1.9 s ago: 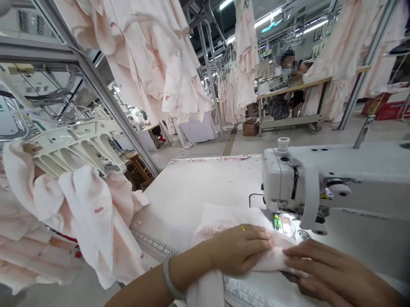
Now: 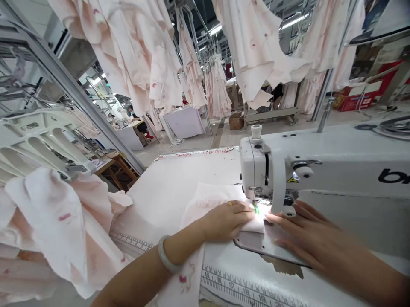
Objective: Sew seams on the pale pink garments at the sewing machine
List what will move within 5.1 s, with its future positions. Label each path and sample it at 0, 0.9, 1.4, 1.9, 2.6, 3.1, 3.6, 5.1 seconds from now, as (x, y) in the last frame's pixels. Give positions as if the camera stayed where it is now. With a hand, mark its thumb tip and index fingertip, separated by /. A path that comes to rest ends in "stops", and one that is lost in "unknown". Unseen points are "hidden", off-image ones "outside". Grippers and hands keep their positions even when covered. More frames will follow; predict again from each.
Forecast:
pale pink ruffled yoke piece: (202, 217) (201, 213) (203, 212) (201, 212) (192, 233) (215, 269) (224, 257) (224, 260)
left hand: (246, 221)/(256, 220) (248, 218)/(257, 221) (249, 219)/(260, 222) (239, 213)/(256, 213) (217, 186)/(229, 183) (248, 254)/(238, 243) (258, 219)/(249, 224) (244, 229)/(257, 221)

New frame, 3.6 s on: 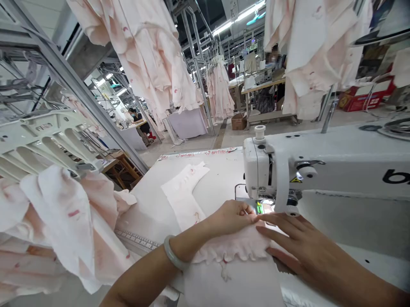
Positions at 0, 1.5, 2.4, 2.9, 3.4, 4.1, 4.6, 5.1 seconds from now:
pale pink ruffled yoke piece: (227, 256) (227, 257) (232, 256) (233, 251) (233, 246) (233, 243) (218, 221) (233, 250)
left hand: (261, 219)/(253, 225) (247, 229)/(260, 221) (248, 224)/(258, 219) (252, 227)/(260, 224) (249, 222)/(259, 218) (243, 218)/(258, 211) (180, 201)/(179, 199) (239, 280)/(233, 269)
right hand: (271, 244)/(255, 226) (272, 240)/(252, 220) (275, 239)/(257, 219) (275, 240)/(255, 220) (274, 242)/(257, 217) (277, 239)/(269, 234) (271, 266)/(249, 244) (269, 275)/(244, 239)

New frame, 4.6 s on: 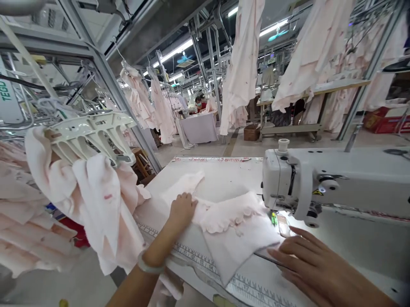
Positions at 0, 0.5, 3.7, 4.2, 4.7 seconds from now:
pale pink ruffled yoke piece: (231, 226) (252, 253) (197, 190) stops
large pale pink garment panel: (108, 207) (108, 207) (177, 273) (205, 238) (220, 256)
left hand: (194, 202)/(192, 200) (252, 284)/(245, 274) (222, 222)/(228, 225) (211, 156)/(216, 159) (246, 206)/(251, 202)
right hand: (286, 276)/(265, 251) (283, 286)/(258, 246) unknown

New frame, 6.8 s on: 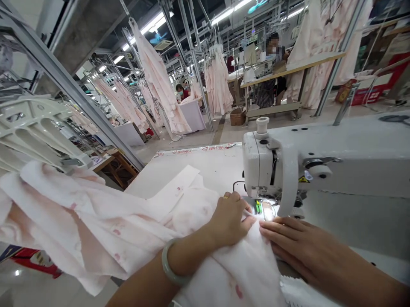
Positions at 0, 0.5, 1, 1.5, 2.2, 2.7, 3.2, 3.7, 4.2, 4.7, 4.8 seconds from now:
pale pink ruffled yoke piece: (181, 184) (181, 184) (181, 184) (181, 184) (262, 292) (253, 281) (257, 283) (257, 288) (256, 288) (254, 271) (252, 272)
large pale pink garment panel: (179, 226) (179, 220) (179, 219) (180, 223) (172, 222) (169, 234) (172, 231) (169, 231) (173, 230) (171, 217) (169, 217)
left hand: (253, 219)/(250, 216) (249, 209)/(250, 211) (248, 209)/(249, 210) (256, 228)/(257, 221) (254, 222)/(260, 222) (239, 229)/(248, 232) (246, 234)/(258, 234) (252, 251)/(262, 247) (257, 257)/(268, 253) (255, 233)/(261, 223) (254, 238)/(260, 224)
right hand: (275, 242)/(258, 233) (274, 237)/(258, 226) (274, 236)/(254, 219) (278, 237)/(262, 228) (282, 237)/(275, 242) outside/(271, 302) (270, 264)/(260, 246) (290, 288)/(268, 284) (296, 293)/(273, 290) (292, 263)/(261, 256) (296, 273)/(264, 265)

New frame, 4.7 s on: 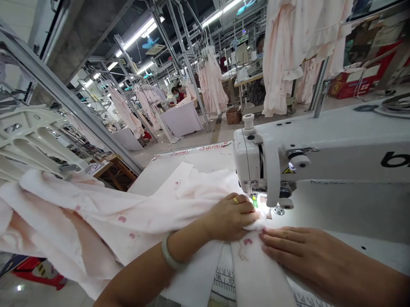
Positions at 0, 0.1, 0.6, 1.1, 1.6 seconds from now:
pale pink ruffled yoke piece: (255, 266) (255, 268) (260, 282) (262, 289) (259, 273)
large pale pink garment panel: (170, 217) (168, 218) (169, 223) (171, 229) (173, 225)
left hand: (253, 228)/(258, 217) (252, 233)/(257, 219) (261, 222)/(255, 232) (257, 234)/(262, 226) (254, 226)/(258, 219)
right hand: (287, 253)/(258, 249) (290, 261)/(260, 257) (289, 262)/(260, 262) (283, 258)/(266, 261) (274, 231)/(254, 211)

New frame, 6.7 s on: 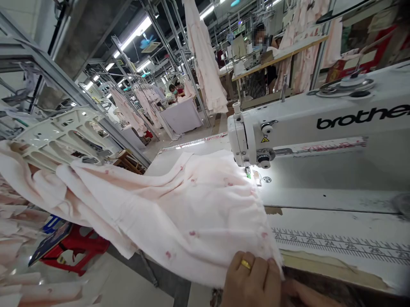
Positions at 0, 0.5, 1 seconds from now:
left hand: (267, 265)/(276, 264) (265, 280)/(281, 286) (269, 271)/(277, 282)

